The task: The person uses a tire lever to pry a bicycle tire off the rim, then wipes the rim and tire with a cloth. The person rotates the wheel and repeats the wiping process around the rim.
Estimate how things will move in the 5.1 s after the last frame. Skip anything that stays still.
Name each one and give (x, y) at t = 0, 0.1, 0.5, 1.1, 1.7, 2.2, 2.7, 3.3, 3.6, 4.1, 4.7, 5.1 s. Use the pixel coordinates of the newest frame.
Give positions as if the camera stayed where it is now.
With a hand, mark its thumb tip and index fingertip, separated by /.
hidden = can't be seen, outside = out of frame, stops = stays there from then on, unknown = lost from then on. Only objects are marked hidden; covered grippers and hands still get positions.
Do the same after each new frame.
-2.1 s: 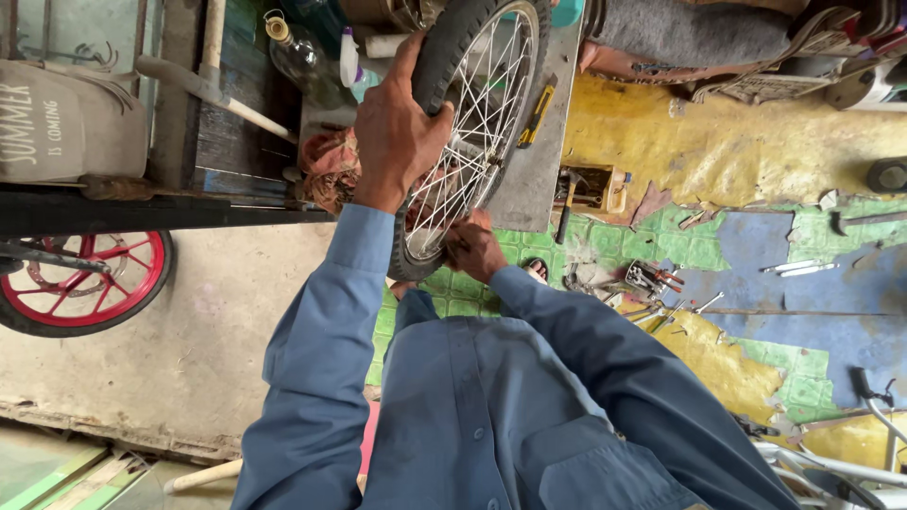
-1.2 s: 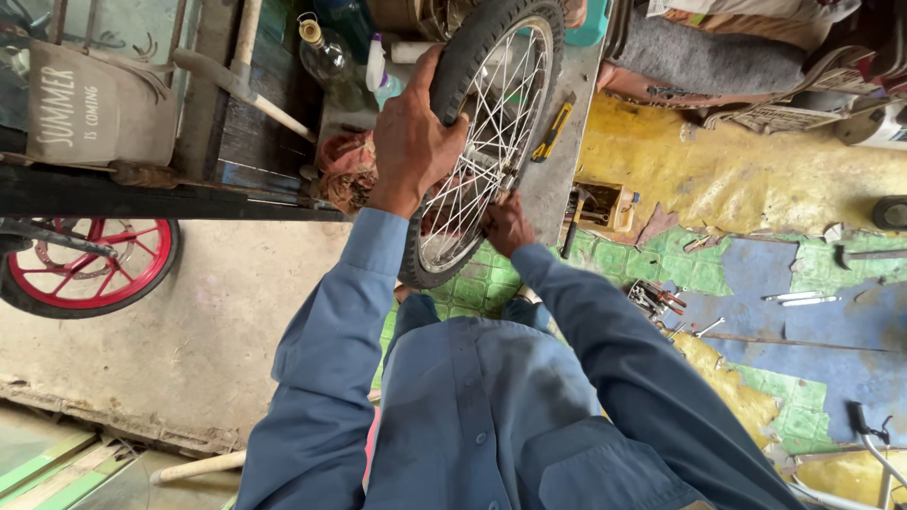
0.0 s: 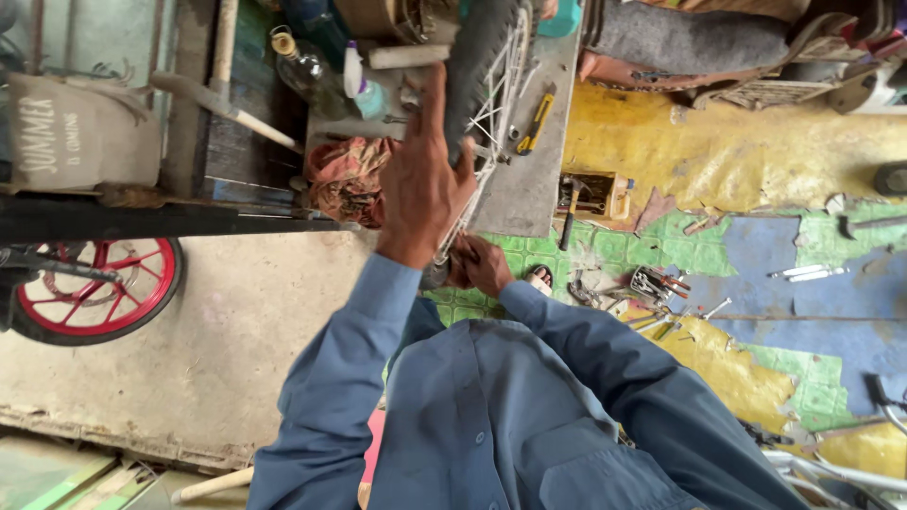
spoked bicycle wheel with black tire: (476, 125) (473, 127) (475, 128) (473, 125) (465, 125) (477, 122) (473, 146) (477, 136) (471, 137) (480, 134) stops
small reddish-brown wiping cloth: (459, 266) (465, 264) (463, 239) (470, 232) (473, 233) (475, 230) (457, 260) (470, 249) (479, 251) (472, 246) (482, 240) (489, 230)
left hand: (464, 141)/(431, 70) (458, 125)/(426, 57) (451, 123)/(424, 51) (450, 114)/(420, 42) (440, 109)/(407, 41) (468, 127)/(435, 50) (451, 140)/(422, 72) (450, 107)/(433, 37) (439, 97)/(416, 27) (455, 106)/(440, 32) (452, 107)/(439, 33) (450, 107)/(430, 36)
right hand: (464, 245)/(459, 230) (473, 247)/(463, 231) (452, 235)/(458, 232) (463, 211)/(459, 201) (465, 213)/(462, 205) (468, 216)/(460, 212) (448, 252)/(448, 242) (460, 235)/(455, 228) (474, 223)/(472, 208) (467, 229)/(462, 219) (474, 219)/(474, 217) (487, 198)/(485, 186)

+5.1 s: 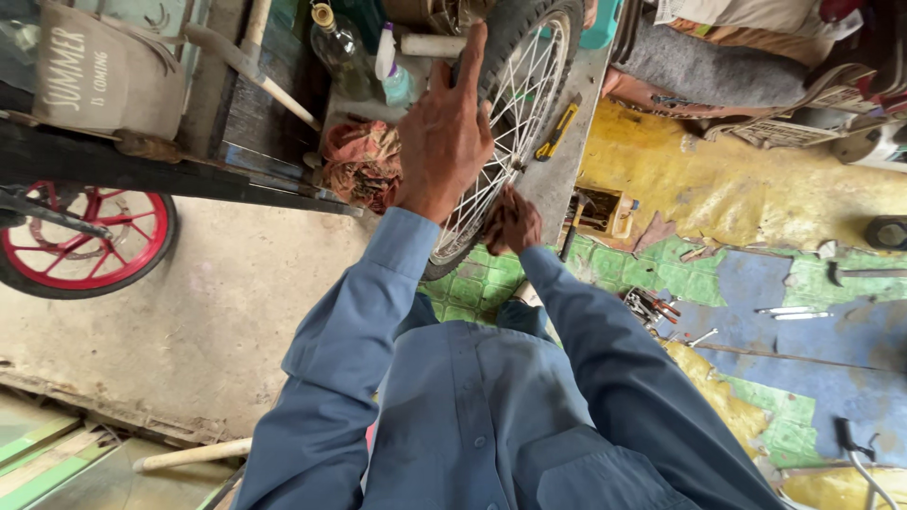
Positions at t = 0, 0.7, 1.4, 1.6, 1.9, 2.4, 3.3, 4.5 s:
spoked bicycle wheel with black tire: (503, 127) (517, 129) (520, 119) (525, 120) (505, 122) (504, 120) (497, 123) (521, 113)
small reddish-brown wiping cloth: (496, 231) (492, 236) (464, 271) (475, 264) (466, 265) (458, 275) (472, 239) (497, 224)
left hand: (480, 101)/(474, 26) (492, 109)/(489, 30) (501, 152)/(494, 68) (497, 143)/(488, 77) (468, 137)/(449, 75) (469, 138)/(451, 78) (460, 128)/(438, 72) (493, 153)/(483, 84)
right hand: (498, 199)/(498, 187) (483, 193)/(486, 191) (468, 227)/(463, 225) (489, 227)/(487, 219) (467, 239)/(468, 235) (461, 246)/(464, 248) (471, 228)/(478, 234) (487, 184)/(496, 181)

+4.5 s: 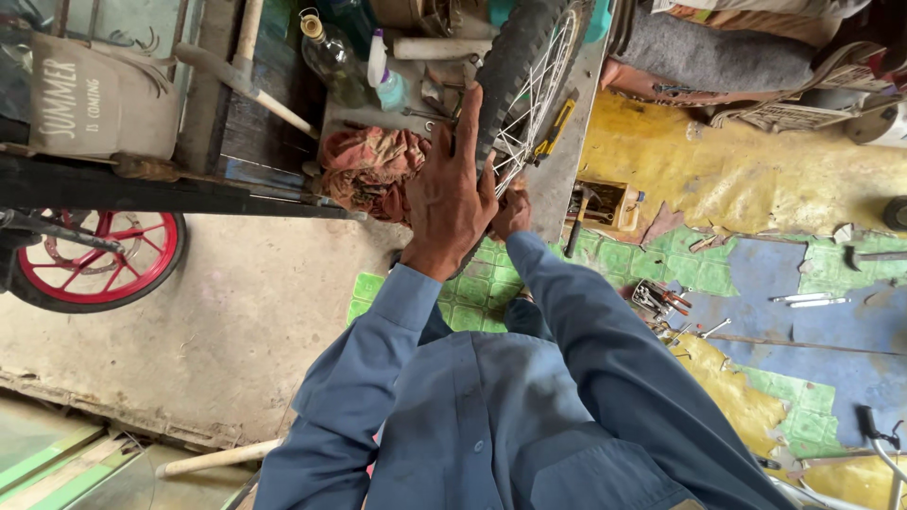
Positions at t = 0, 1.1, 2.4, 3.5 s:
spoked bicycle wheel with black tire: (513, 116) (515, 117) (493, 125) (501, 117)
small reddish-brown wiping cloth: (499, 224) (495, 236) (479, 266) (473, 280)
left hand: (488, 157)/(472, 90) (514, 149)/(478, 62) (469, 138)/(448, 68) (481, 135)/(462, 63)
right hand: (487, 185)/(496, 180) (474, 203)/(483, 205) (469, 241)/(475, 248) (470, 257)/(467, 254)

